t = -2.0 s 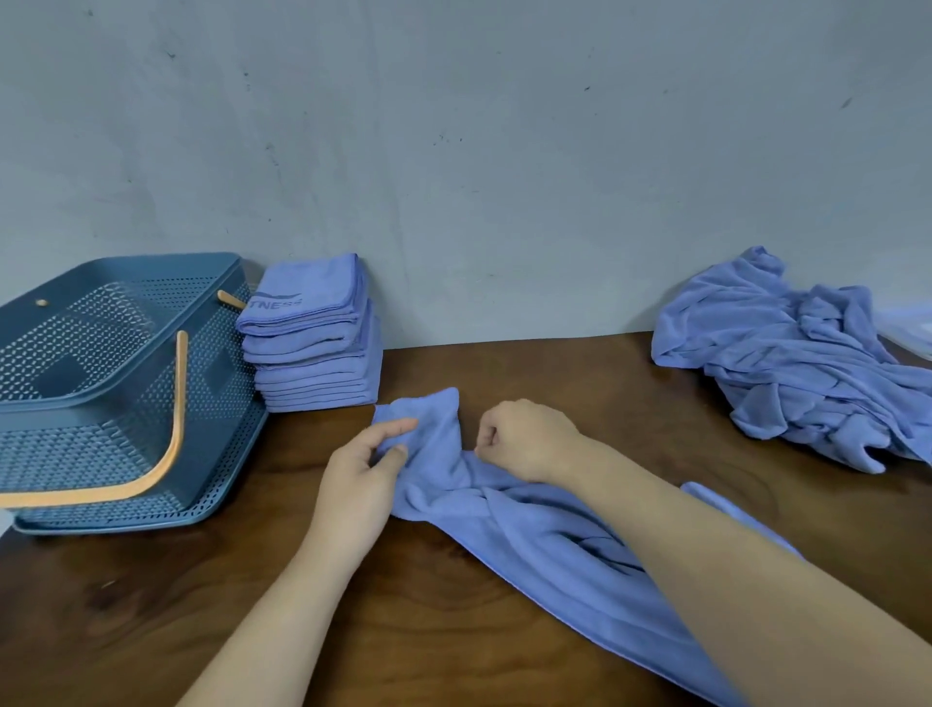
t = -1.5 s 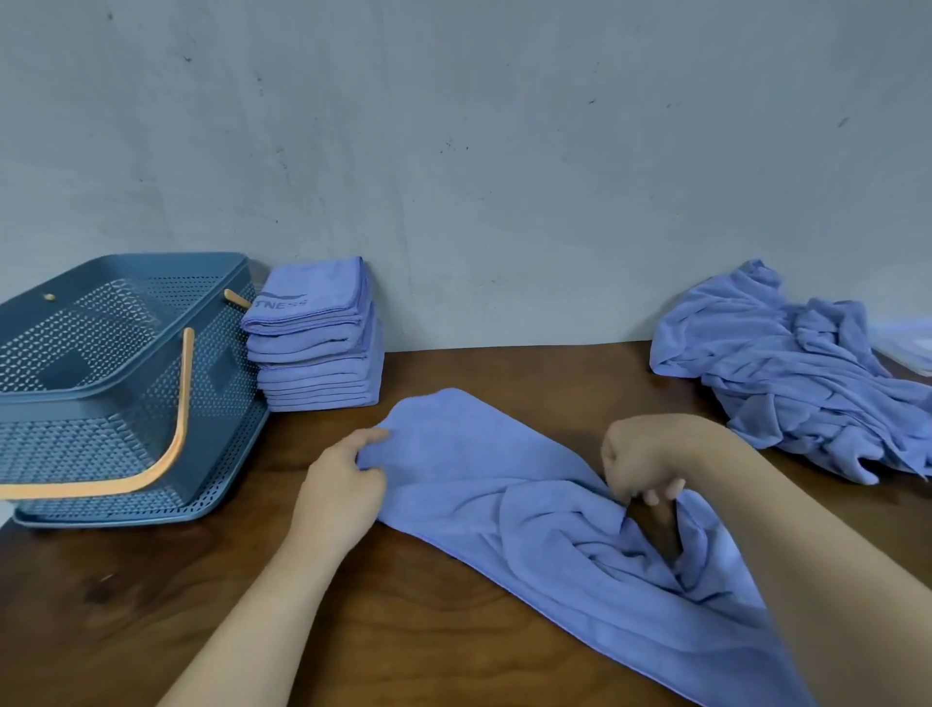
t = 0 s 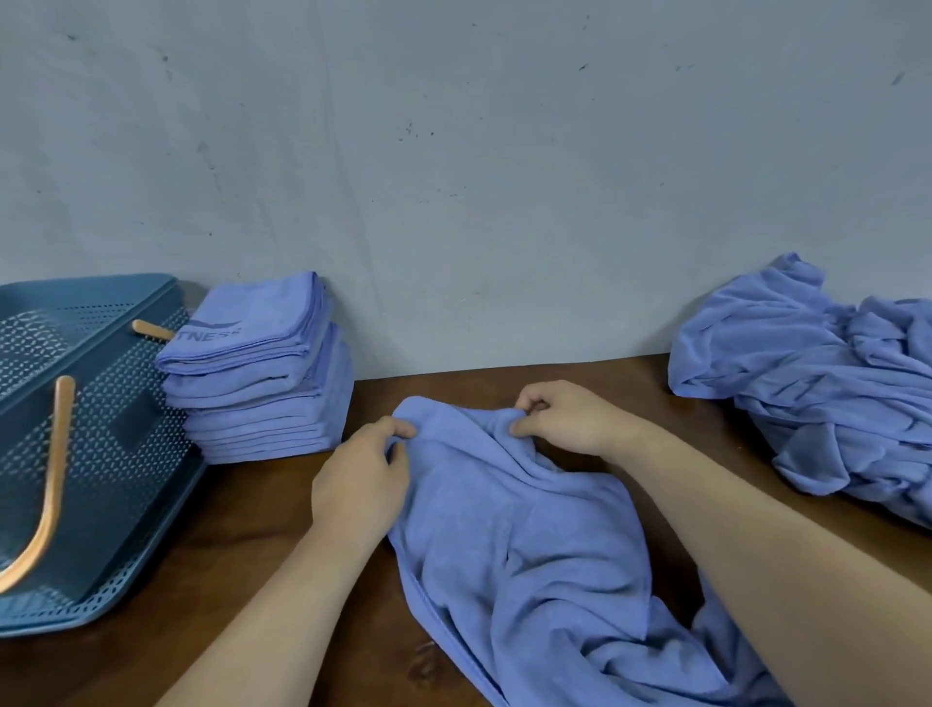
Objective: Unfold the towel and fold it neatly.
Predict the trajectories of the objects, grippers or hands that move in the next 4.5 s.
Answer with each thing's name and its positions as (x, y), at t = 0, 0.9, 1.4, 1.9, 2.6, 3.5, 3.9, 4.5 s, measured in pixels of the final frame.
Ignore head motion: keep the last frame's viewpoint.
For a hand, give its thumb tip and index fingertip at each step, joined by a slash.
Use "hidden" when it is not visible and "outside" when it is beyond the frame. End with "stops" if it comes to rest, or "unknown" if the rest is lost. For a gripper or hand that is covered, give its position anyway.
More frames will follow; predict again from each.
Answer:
blue Yoga Fitness towel: (546, 583) (549, 578) (569, 577) (579, 564) (610, 597) (587, 640) (593, 697) (551, 623)
left hand: (390, 442)/(410, 429) (414, 455)/(428, 417) (425, 442)/(429, 405) (418, 420)/(428, 404) (501, 639)/(523, 621) outside/(505, 586) outside/(477, 640) (424, 501)/(419, 482)
right hand: (516, 426)/(525, 428) (543, 457)/(555, 407) (544, 452)/(565, 397) (613, 369)/(603, 383) (658, 576)/(688, 580) (671, 665)/outside outside (620, 480)/(614, 449)

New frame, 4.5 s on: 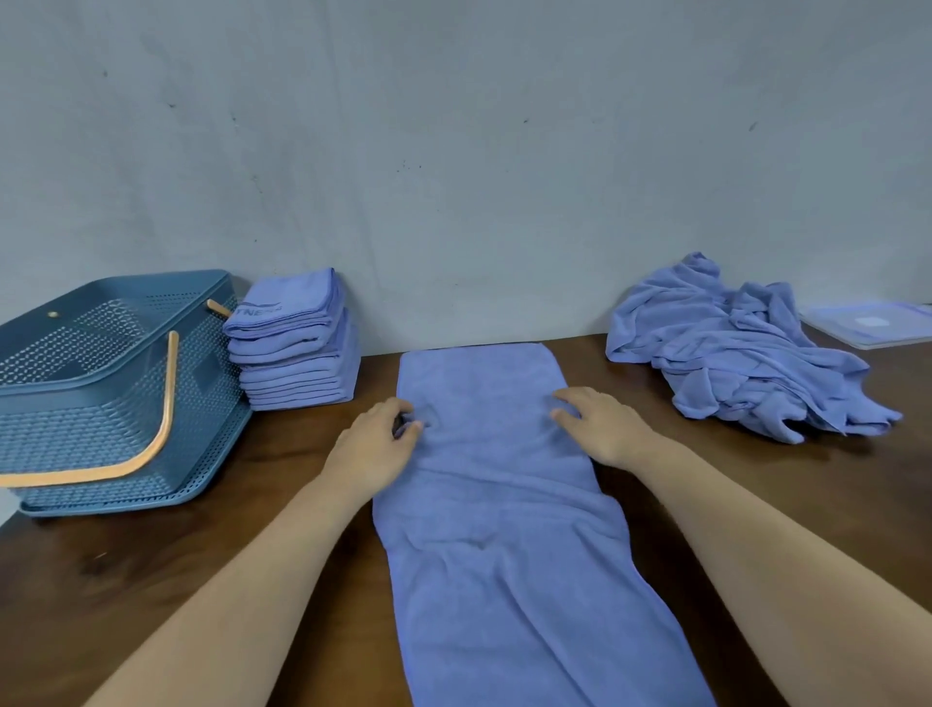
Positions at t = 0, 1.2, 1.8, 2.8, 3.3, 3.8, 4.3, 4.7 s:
blue Yoga Fitness towel: (507, 510) (497, 525) (501, 549) (494, 492) (489, 487) (490, 549) (488, 541) (474, 476)
left hand: (416, 425)/(412, 416) (394, 672)/(391, 660) outside (369, 545)/(370, 527) (466, 524)/(462, 474) (433, 577)/(441, 537) (382, 552)/(368, 553) (373, 360)/(368, 364)
right hand: (557, 411)/(556, 394) (634, 582)/(611, 578) outside/(619, 688) (615, 474)/(609, 480) (540, 538)/(524, 478) (591, 576)/(560, 528) (627, 521)/(617, 526) (548, 341)/(534, 338)

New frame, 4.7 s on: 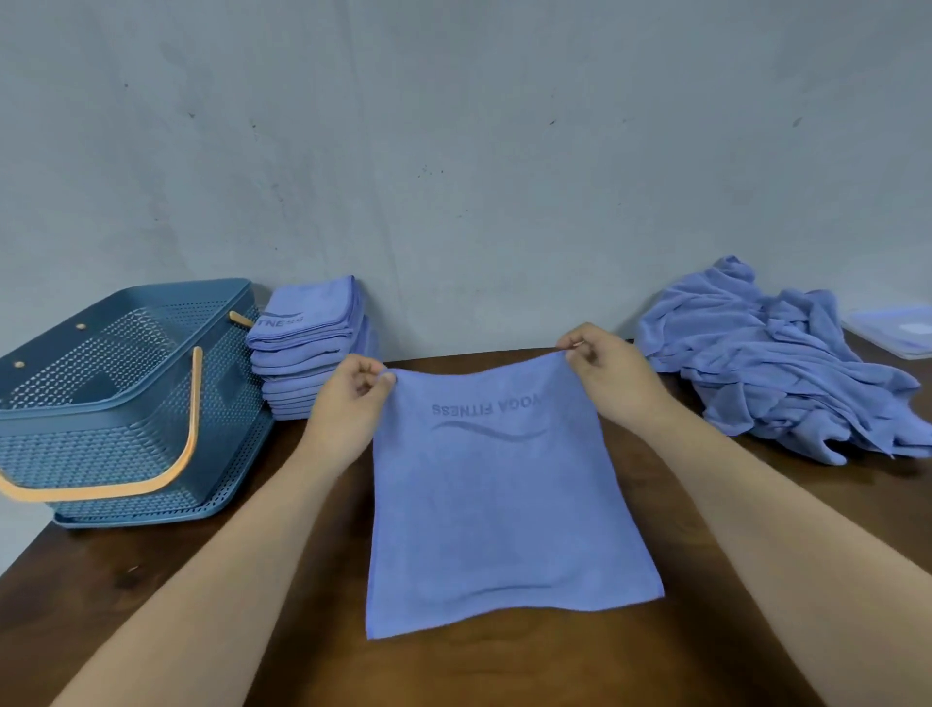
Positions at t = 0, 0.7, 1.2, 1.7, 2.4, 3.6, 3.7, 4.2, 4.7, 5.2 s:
blue Yoga Fitness towel: (498, 496) (502, 519) (503, 562) (502, 547) (503, 553) (501, 562) (502, 556) (503, 553) stops
left hand: (396, 375)/(390, 378) (451, 442)/(445, 424) (430, 466)/(429, 450) (414, 442)/(408, 413) (389, 492)/(390, 486) (374, 473)/(385, 484) (370, 441)/(379, 451) (388, 452)/(401, 436) (403, 464)/(400, 435) (397, 457)/(394, 425)
right hand: (575, 355)/(561, 352) (504, 441)/(502, 408) (520, 477)/(517, 435) (533, 454)/(530, 416) (585, 476)/(583, 471) (605, 453)/(588, 459) (603, 427)/(587, 434) (575, 449)/(557, 430) (569, 449)/(562, 427) (568, 446)/(562, 419)

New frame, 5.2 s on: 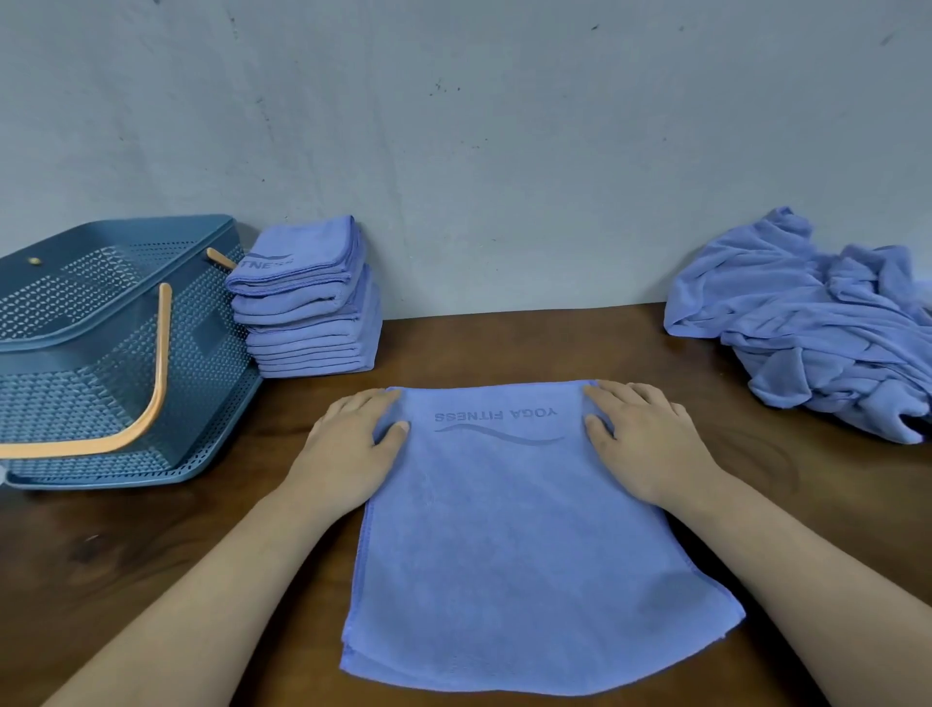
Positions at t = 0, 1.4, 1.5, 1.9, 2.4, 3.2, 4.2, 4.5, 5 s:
blue Yoga Fitness towel: (517, 525) (518, 528) (517, 531) (513, 534) (514, 545) (525, 562) (533, 557) (532, 563) (523, 555)
left hand: (399, 420)/(397, 386) (456, 453)/(449, 408) (464, 489)/(467, 447) (353, 529)/(370, 517) (362, 636)/(361, 642) (446, 615)/(458, 591) (502, 606)/(506, 550) (522, 610)/(523, 558) (509, 665)/(463, 526)
right hand: (595, 414)/(587, 385) (557, 464)/(544, 408) (567, 523)/(542, 458) (597, 568)/(568, 509) (629, 550)/(585, 543) (712, 548)/(679, 545) (777, 645)/(729, 591) (702, 613)/(652, 566) (607, 641)/(599, 522)

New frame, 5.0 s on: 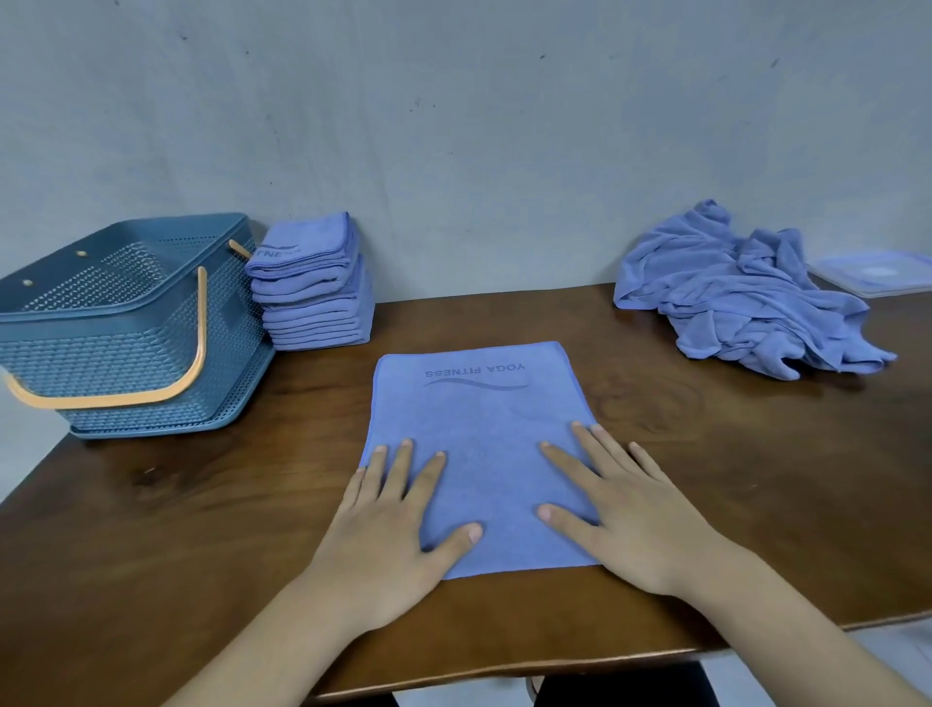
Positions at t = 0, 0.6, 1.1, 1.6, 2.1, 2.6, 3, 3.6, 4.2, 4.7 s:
blue Yoga Fitness towel: (488, 455) (488, 467) (489, 464) (484, 458) (489, 460) (488, 454) (490, 457) (488, 395) stops
left hand: (478, 522)/(444, 441) (464, 385)/(445, 355) (455, 383)/(428, 354) (466, 540)/(477, 494) (500, 561)/(493, 570) (444, 566)/(441, 562) (365, 578)/(371, 568) (355, 359)/(360, 353) (398, 366)/(400, 353) (394, 361)/(403, 356)
right hand: (546, 505)/(545, 433) (481, 397)/(488, 356) (492, 393)/(506, 352) (524, 523)/(508, 461) (526, 584)/(527, 562) (596, 553)/(584, 537) (640, 545)/(619, 524) (599, 339)/(582, 330) (560, 363)/(553, 337) (566, 350)/(553, 329)

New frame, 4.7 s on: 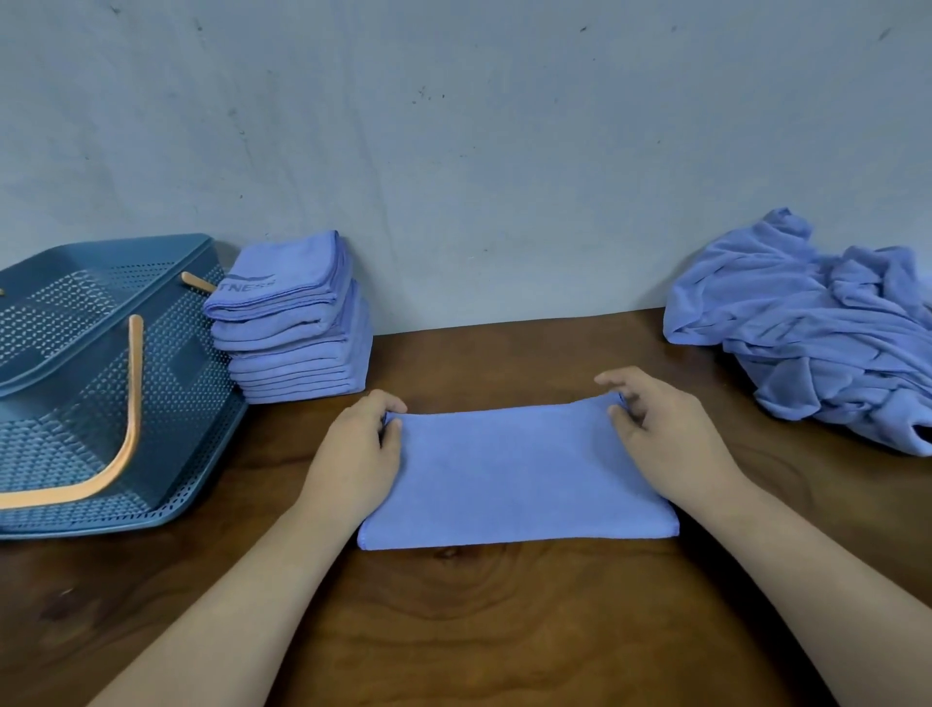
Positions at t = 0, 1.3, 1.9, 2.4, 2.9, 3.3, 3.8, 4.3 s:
blue Yoga Fitness towel: (513, 474) (505, 468) (504, 470) (515, 470) (513, 468) (514, 466) (505, 463) (449, 478)
left hand: (394, 422)/(405, 417) (505, 496)/(478, 415) (496, 504)/(468, 423) (514, 503)/(497, 419) (511, 499)/(495, 419) (488, 465)/(467, 406) (389, 392)/(409, 389) (347, 398)/(366, 392)
right hand: (616, 410)/(599, 382) (517, 493)/(515, 417) (546, 510)/(536, 419) (574, 425)/(591, 413) (607, 443)/(593, 421) (585, 463)/(573, 413) (585, 419)/(562, 361) (452, 440)/(459, 410)

